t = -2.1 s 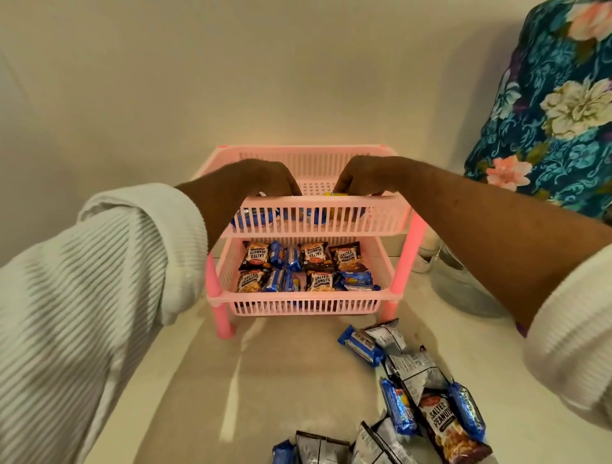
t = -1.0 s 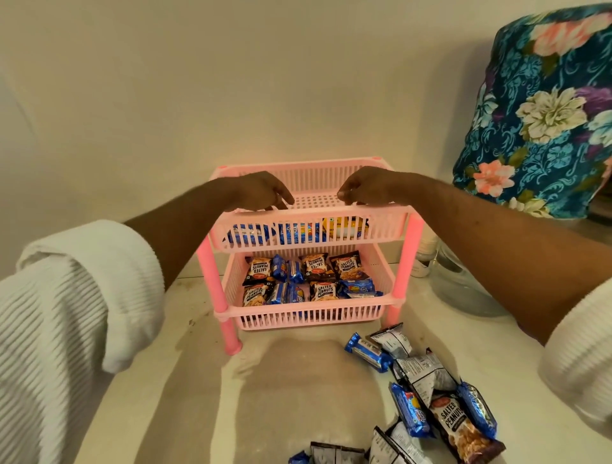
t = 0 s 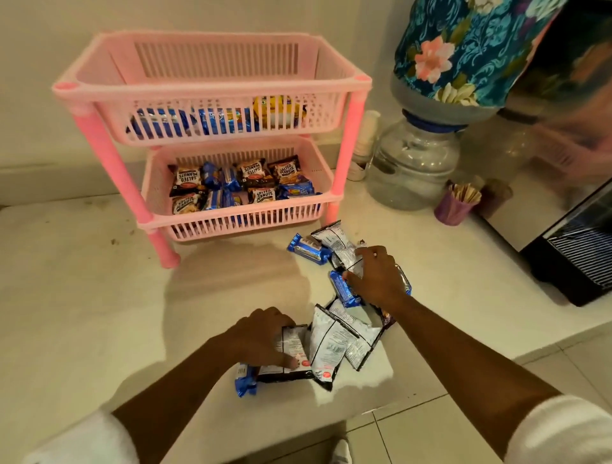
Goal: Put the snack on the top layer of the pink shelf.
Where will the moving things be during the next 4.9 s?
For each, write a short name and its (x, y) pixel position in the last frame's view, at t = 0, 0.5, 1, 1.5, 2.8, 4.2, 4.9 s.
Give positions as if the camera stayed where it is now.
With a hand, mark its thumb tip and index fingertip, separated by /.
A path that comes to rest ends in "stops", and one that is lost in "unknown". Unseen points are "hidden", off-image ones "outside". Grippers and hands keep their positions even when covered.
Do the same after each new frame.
blue biscuit packet: (343, 288) (343, 288) (358, 280) (323, 254) (229, 33) (264, 86) (270, 80)
salted peanuts packet: (357, 268) (337, 261) (353, 244) (336, 225) (337, 46) (297, 79) (289, 79)
salted peanuts packet: (288, 354) (285, 350) (277, 331) (273, 326) stops
left hand: (300, 366)/(295, 325) (299, 359)/(295, 319) (282, 332)/(283, 305) (325, 236)/(324, 248) (233, 10)/(251, 23) (266, 74)/(257, 73) (275, 78)/(265, 75)
right hand: (345, 276)/(357, 254) (342, 285)/(350, 250) (344, 264)/(355, 240) (319, 238)/(328, 220) (349, 19)/(355, 30) (297, 63)/(294, 47) (298, 78)/(301, 67)

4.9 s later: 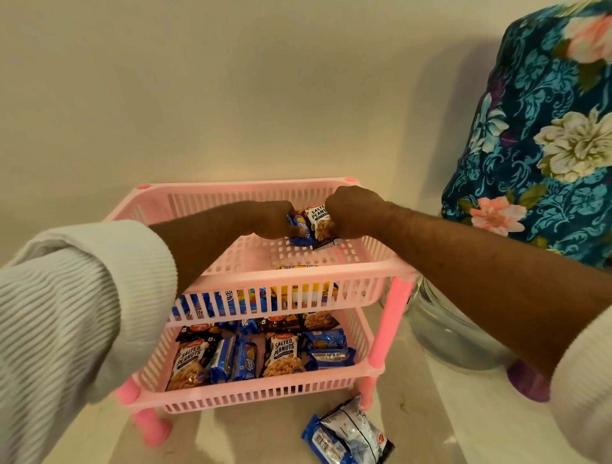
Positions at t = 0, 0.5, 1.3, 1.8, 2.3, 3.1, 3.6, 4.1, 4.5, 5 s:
salted peanuts packet: (320, 225) (332, 228) (331, 235) stops
blue biscuit packet: (327, 443) (327, 443) (327, 443) (335, 451) (324, 461) (291, 451) (231, 404) (191, 233) (216, 219) (232, 238)
salted peanuts packet: (358, 430) (358, 430) (358, 430) (349, 420) (345, 433) (339, 439) (301, 364) (245, 183) (286, 196) (268, 234)
left hand: (305, 229)/(295, 221) (298, 230)/(289, 205) outside/(332, 459) (333, 453)/(326, 418) outside/(326, 436) (306, 444)/(309, 413) (282, 421)/(286, 331) (234, 174)/(228, 173) (228, 222)/(228, 190) (248, 226)/(237, 222)
right hand: (331, 227)/(334, 213) (347, 226)/(344, 212) (370, 411)/(377, 414) outside/(337, 422) outside/(348, 429) outside/(328, 414) outside/(249, 371) (207, 217)/(244, 177) (275, 205)/(294, 198) (279, 225)/(291, 190)

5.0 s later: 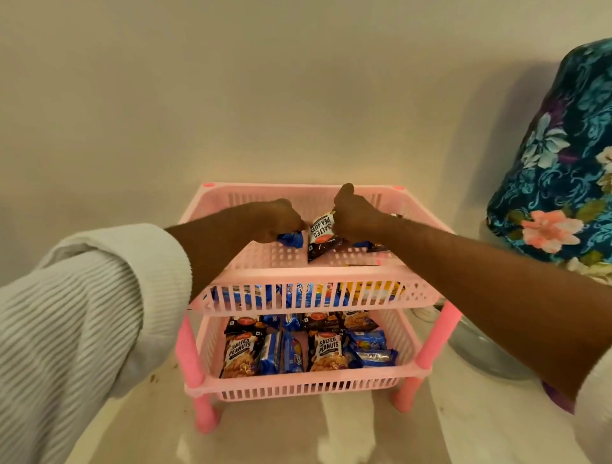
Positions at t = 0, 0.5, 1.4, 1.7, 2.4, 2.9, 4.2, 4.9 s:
blue biscuit packet: outside outside outside outside outside outside outside (219, 246)
salted peanuts packet: outside outside outside outside outside outside (305, 391) (278, 218)
left hand: (308, 226)/(295, 222) (296, 246)/(291, 219) (345, 238)/(332, 204) (371, 401)/(376, 384) outside outside (222, 346)/(250, 338) (229, 240)/(243, 208)
right hand: (338, 227)/(348, 195) (341, 252)/(339, 235) (365, 238)/(367, 226) (413, 372)/(416, 363) outside outside (316, 366)/(335, 357) (292, 211)/(275, 199)

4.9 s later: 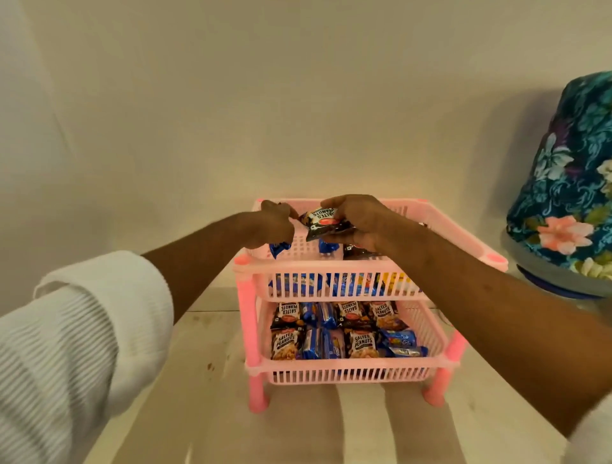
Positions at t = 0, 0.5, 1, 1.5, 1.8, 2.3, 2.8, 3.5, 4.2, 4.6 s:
blue biscuit packet: (279, 246) (271, 251) (264, 251) (275, 240) stops
salted peanuts packet: (326, 223) (299, 244) (301, 247) (304, 242) stops
salted peanuts packet: outside outside outside outside outside outside outside outside outside (537, 335)
left hand: (285, 242)/(294, 218) (281, 248)/(285, 237) (273, 250)/(277, 242) (274, 234)/(284, 214) (297, 224)/(304, 214) (382, 405)/(392, 398) outside outside outside outside/(409, 445)
right hand: (337, 217)/(323, 208) (308, 247)/(317, 246) (306, 259)/(308, 242) (308, 246)/(311, 230) (335, 233)/(341, 227) (435, 393)/(442, 394) outside outside outside (568, 356)/(544, 312)

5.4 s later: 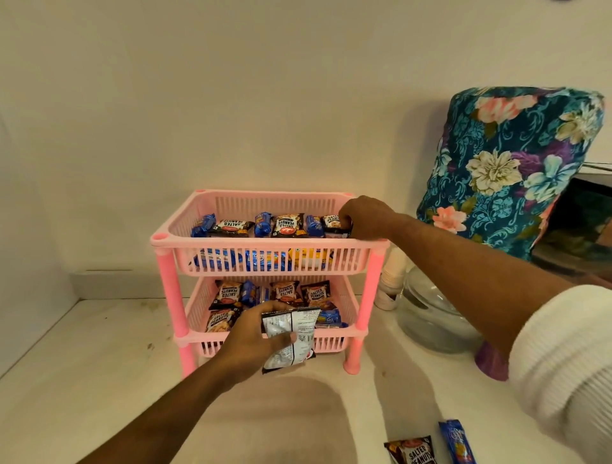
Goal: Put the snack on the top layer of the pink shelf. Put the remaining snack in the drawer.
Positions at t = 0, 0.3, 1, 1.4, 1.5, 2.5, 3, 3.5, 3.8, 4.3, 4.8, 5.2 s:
salted peanuts packet: (290, 338) (290, 334) (286, 333) (302, 395) (311, 410) outside stops
salted peanuts packet: (345, 227) hidden hidden hidden hidden (346, 256) stops
left hand: (294, 337)/(288, 311) (293, 334)/(288, 307) (290, 330)/(282, 305) (305, 401)/(303, 382) (313, 419)/(314, 403) outside outside outside outside outside outside outside
right hand: (352, 232)/(350, 233) (354, 235)/(348, 244) (338, 227)/(337, 223) (361, 307)/(363, 303) (371, 341)/(373, 337) outside outside outside outside outside outside outside

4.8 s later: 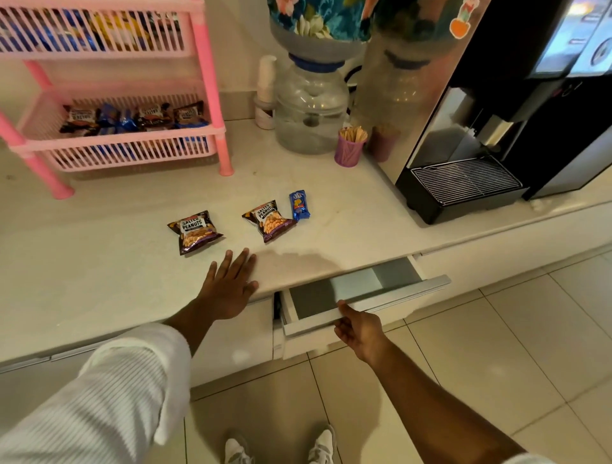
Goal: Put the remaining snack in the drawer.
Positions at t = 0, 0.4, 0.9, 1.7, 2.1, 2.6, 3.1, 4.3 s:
white drawer: (363, 306) (369, 324) (373, 332) (378, 345) (381, 350) (376, 353) stops
left hand: (255, 282)/(252, 254) (257, 291)/(252, 260) (257, 296)/(252, 263) (256, 296)/(251, 265) (255, 296)/(251, 265) (258, 293)/(252, 264) (253, 270)/(240, 258) (205, 233)/(185, 231)
right hand: (337, 303)/(338, 316) (349, 329)/(363, 353) (347, 348)/(344, 352) (353, 388)/(359, 382) (355, 404)/(360, 395) (351, 369)/(363, 373) (332, 307)/(333, 306) (260, 224)/(282, 212)

